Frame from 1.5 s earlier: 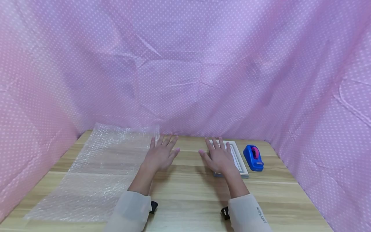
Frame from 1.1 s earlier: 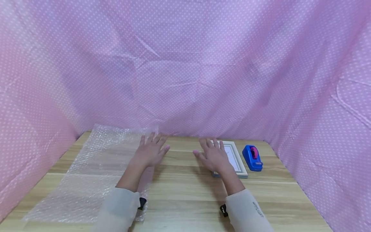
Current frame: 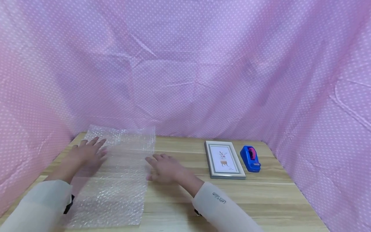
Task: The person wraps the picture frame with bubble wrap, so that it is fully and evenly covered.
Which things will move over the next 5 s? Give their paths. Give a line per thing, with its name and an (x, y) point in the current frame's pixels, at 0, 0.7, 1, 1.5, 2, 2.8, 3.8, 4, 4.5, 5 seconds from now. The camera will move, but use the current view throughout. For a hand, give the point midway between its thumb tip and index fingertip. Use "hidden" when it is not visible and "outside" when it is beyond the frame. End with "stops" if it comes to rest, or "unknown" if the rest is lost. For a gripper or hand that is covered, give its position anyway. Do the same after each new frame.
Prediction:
clear bubble wrap sheet: (106, 171) (109, 170) (109, 170) (112, 171) (122, 173) (139, 174) (162, 176) stops
left hand: (102, 146) (94, 151) (93, 153) (99, 154) (108, 156) (123, 156) (144, 159) (146, 159) (141, 164) (138, 167)
right hand: (143, 168) (129, 187) (129, 189) (134, 192) (143, 193) (160, 194) (187, 195) (190, 194) (193, 190) (195, 186)

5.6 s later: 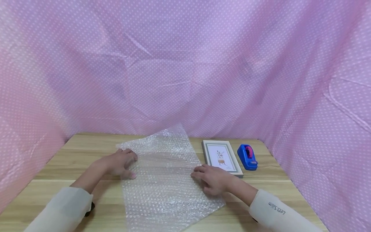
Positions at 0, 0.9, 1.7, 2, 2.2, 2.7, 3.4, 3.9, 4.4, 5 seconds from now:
right hand: (196, 182) (197, 179) (214, 149) (219, 143) (223, 142) stops

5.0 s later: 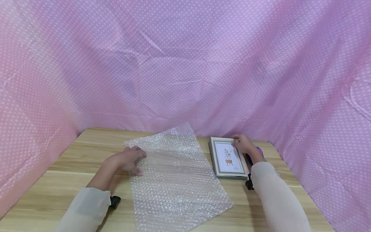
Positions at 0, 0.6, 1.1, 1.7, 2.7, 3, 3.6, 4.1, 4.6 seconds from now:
white picture frame: (228, 157) (230, 155) (231, 154) (234, 146) (208, 150) (194, 159) (177, 169) (170, 169) (168, 169)
right hand: (231, 141) (234, 138) (237, 132) (243, 124) (218, 127) (204, 134) (186, 143) (180, 145) (179, 146)

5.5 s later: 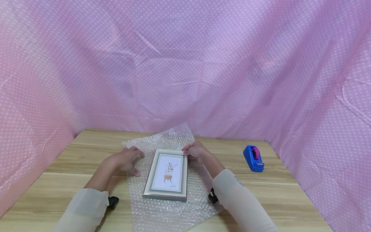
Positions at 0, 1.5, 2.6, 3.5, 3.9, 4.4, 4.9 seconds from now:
clear bubble wrap sheet: (167, 174) (167, 174) (167, 174) (160, 175) stops
right hand: (181, 154) (194, 158) (211, 179) (178, 172) (167, 175) (162, 178) (160, 180)

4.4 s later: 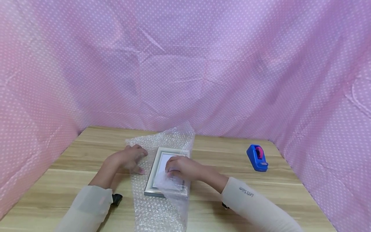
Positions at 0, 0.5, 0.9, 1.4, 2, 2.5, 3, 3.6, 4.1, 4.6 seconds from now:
left hand: (144, 166) (146, 166) (146, 166) (153, 172) (153, 171) (153, 171) (154, 171) (147, 160) (129, 142) (138, 158)
right hand: (165, 176) (163, 178) (161, 178) (165, 176) (174, 176) (180, 179) stops

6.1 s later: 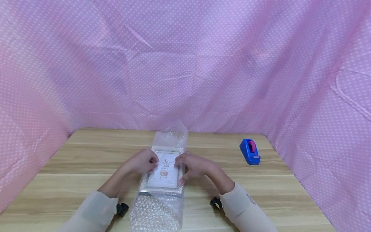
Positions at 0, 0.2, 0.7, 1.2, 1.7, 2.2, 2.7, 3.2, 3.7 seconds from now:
left hand: (153, 169) (153, 169) (151, 174) (157, 174) (152, 178) (158, 177) (160, 179) stops

